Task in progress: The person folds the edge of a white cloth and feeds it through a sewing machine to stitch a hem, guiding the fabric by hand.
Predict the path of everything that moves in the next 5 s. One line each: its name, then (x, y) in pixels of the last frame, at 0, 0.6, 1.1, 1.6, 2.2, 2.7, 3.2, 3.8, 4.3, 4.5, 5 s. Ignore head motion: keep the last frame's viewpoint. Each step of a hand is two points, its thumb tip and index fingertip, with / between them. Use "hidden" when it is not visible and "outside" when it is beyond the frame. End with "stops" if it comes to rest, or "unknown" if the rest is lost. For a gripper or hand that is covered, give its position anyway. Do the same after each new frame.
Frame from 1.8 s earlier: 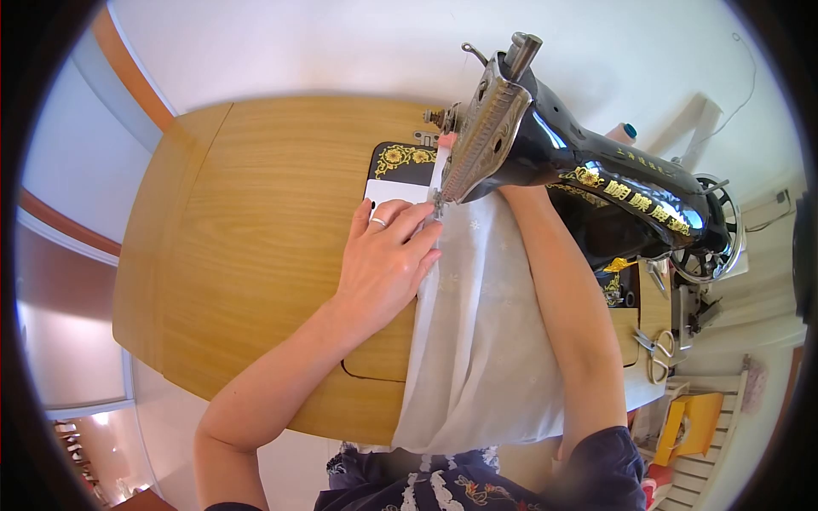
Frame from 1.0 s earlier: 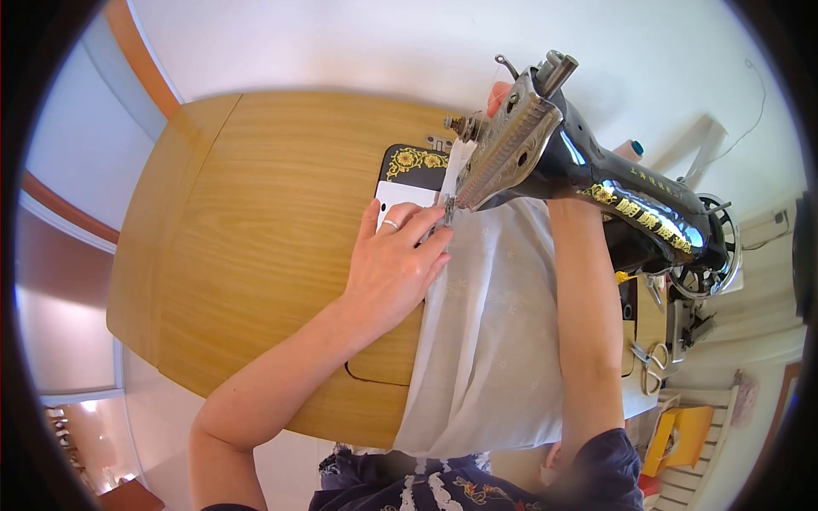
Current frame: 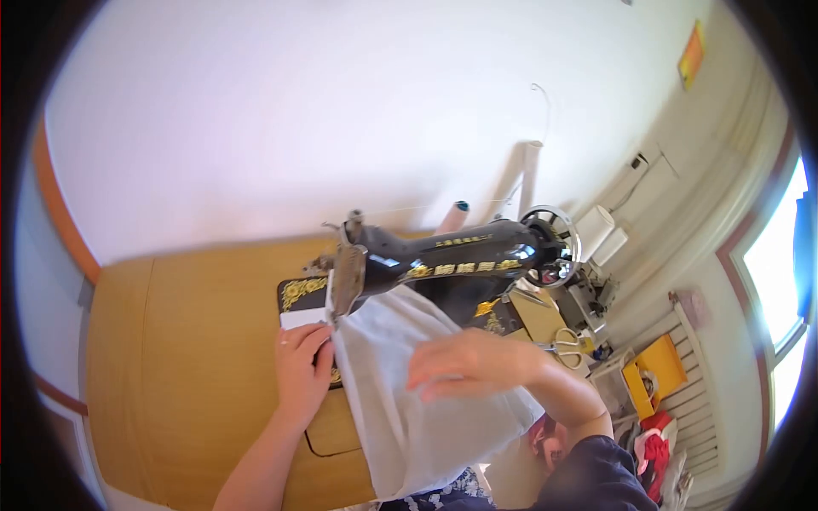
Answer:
white cloth: (403, 402) (431, 381) (421, 348) (423, 362) (395, 385) (391, 392) (398, 392) (404, 396) (419, 394) (427, 401) (461, 400)
left hand: (330, 346)/(328, 334) (324, 349)/(327, 335) (327, 343)/(327, 331) (326, 347)/(329, 334) (326, 350)/(327, 338) (326, 351)/(329, 341) (329, 353)/(330, 342) (328, 353)/(331, 342) (326, 346)/(322, 333) (348, 397)/(330, 385) (379, 446)/(368, 444)
right hand: (425, 398)/(417, 384) (547, 175)/(538, 179) (536, 161)/(520, 158) (542, 151)/(526, 143) (472, 174)/(453, 179) (320, 170)/(333, 213) (314, 149)/(324, 223) (518, 119)/(426, 184) (504, 375)/(503, 364) (516, 390)/(518, 377) (543, 316)/(548, 312)

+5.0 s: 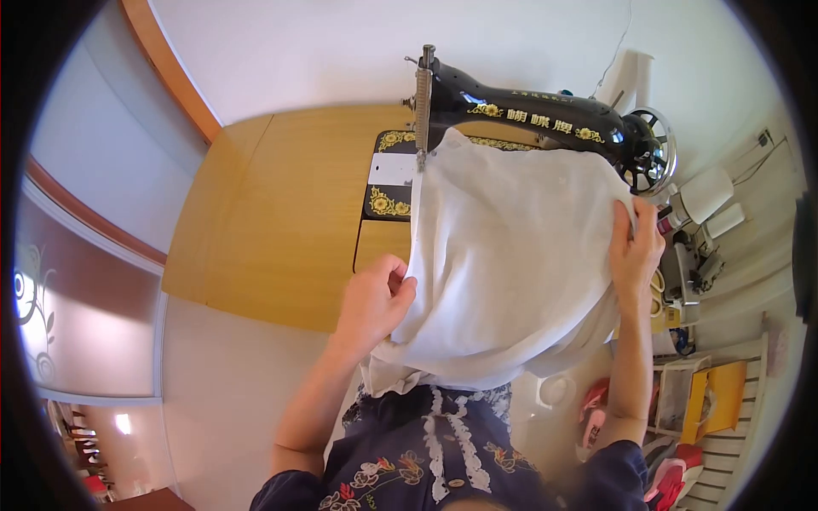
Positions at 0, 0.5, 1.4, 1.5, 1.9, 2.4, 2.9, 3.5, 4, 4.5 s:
white cloth: (509, 262) (482, 275) (490, 276) (485, 274) (474, 276) (474, 282) (451, 291) stops
cream-handled scissors: (657, 293) (657, 293) (641, 282) (643, 277) (642, 289) stops
left hand: (414, 288)/(406, 283) (384, 366)/(391, 346) (366, 340)/(381, 338) (376, 349)/(389, 349) (404, 364)/(412, 350) (358, 356)/(355, 346) (339, 357)/(341, 351) (344, 351)/(343, 347) (343, 315)/(329, 309) (367, 276)/(359, 268)
right hand: (621, 206)/(628, 205) (501, 316)/(500, 283) (642, 290)/(646, 294) (640, 284)/(654, 277) (541, 284)/(546, 266) (586, 234)/(590, 203) (390, 241)/(379, 235) (385, 260)/(381, 257) (378, 257)/(380, 254) (376, 254)/(378, 250)

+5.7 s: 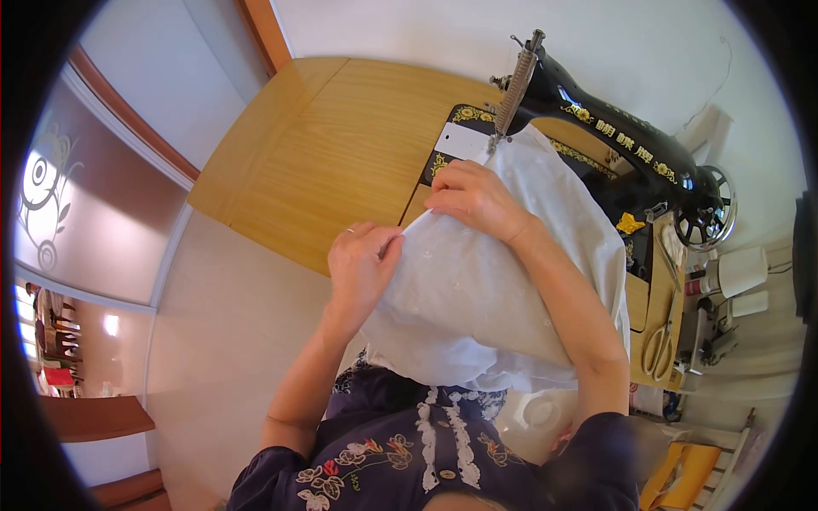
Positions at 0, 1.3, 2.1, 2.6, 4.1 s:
white cloth: (488, 278) (506, 260) (514, 272) (514, 267) (523, 236)
left hand: (396, 238)/(396, 234) (394, 226)/(414, 225) (439, 256)/(444, 253) (434, 259)/(442, 254) (437, 255)/(448, 249)
right hand: (439, 212)/(437, 206) (402, 273)/(406, 253) (495, 208)/(498, 194) (488, 198)/(484, 172) (495, 136)/(510, 134)

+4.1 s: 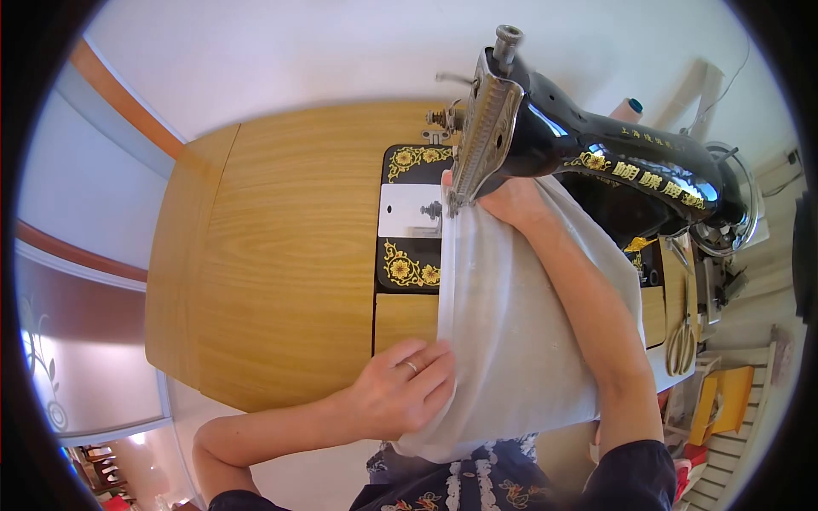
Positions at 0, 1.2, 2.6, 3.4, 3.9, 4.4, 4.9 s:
white cloth: (524, 319) (526, 312) (518, 312) (515, 311) (513, 312) (506, 306) (490, 289)
left hand: (432, 387)/(442, 376) (432, 364)/(444, 351) (435, 324)/(445, 307) (437, 294)/(444, 280) (438, 277)/(446, 257) (438, 271)/(448, 251) (413, 134)/(405, 111)

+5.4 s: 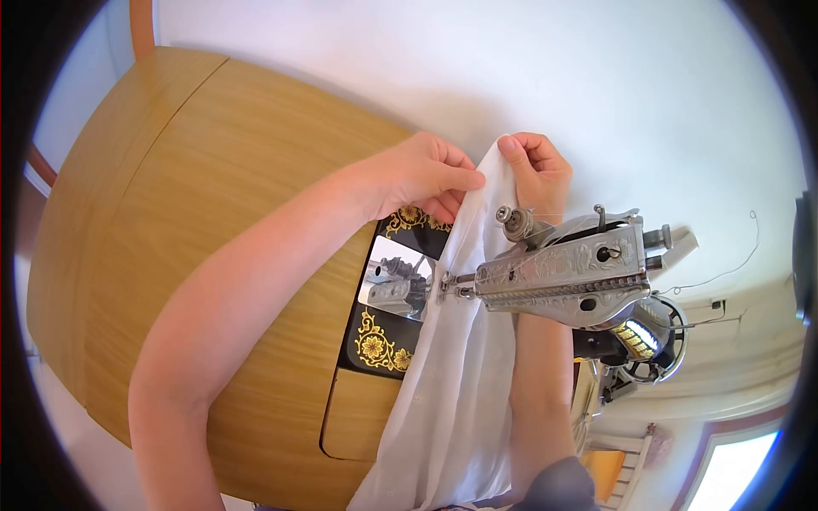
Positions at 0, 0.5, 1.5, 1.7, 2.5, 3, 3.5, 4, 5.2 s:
white cloth: (458, 377) (453, 375) (467, 385) (459, 386) (472, 420) (463, 393) (455, 398) (464, 428) (442, 457)
left hand: (486, 177)/(478, 191) (484, 166)/(477, 189) (482, 156)/(482, 156) (561, 163)/(594, 190) outside (346, 481)/(330, 466) (363, 480)/(348, 481) outside outside
right hand: (502, 136)/(503, 142) (502, 140)/(503, 142) (492, 147)/(494, 147) (491, 150)/(491, 150) (520, 318)/(523, 285) (501, 469)/(540, 443) (546, 447)/(550, 422) (579, 400)/(599, 390) (382, 441)/(371, 444)

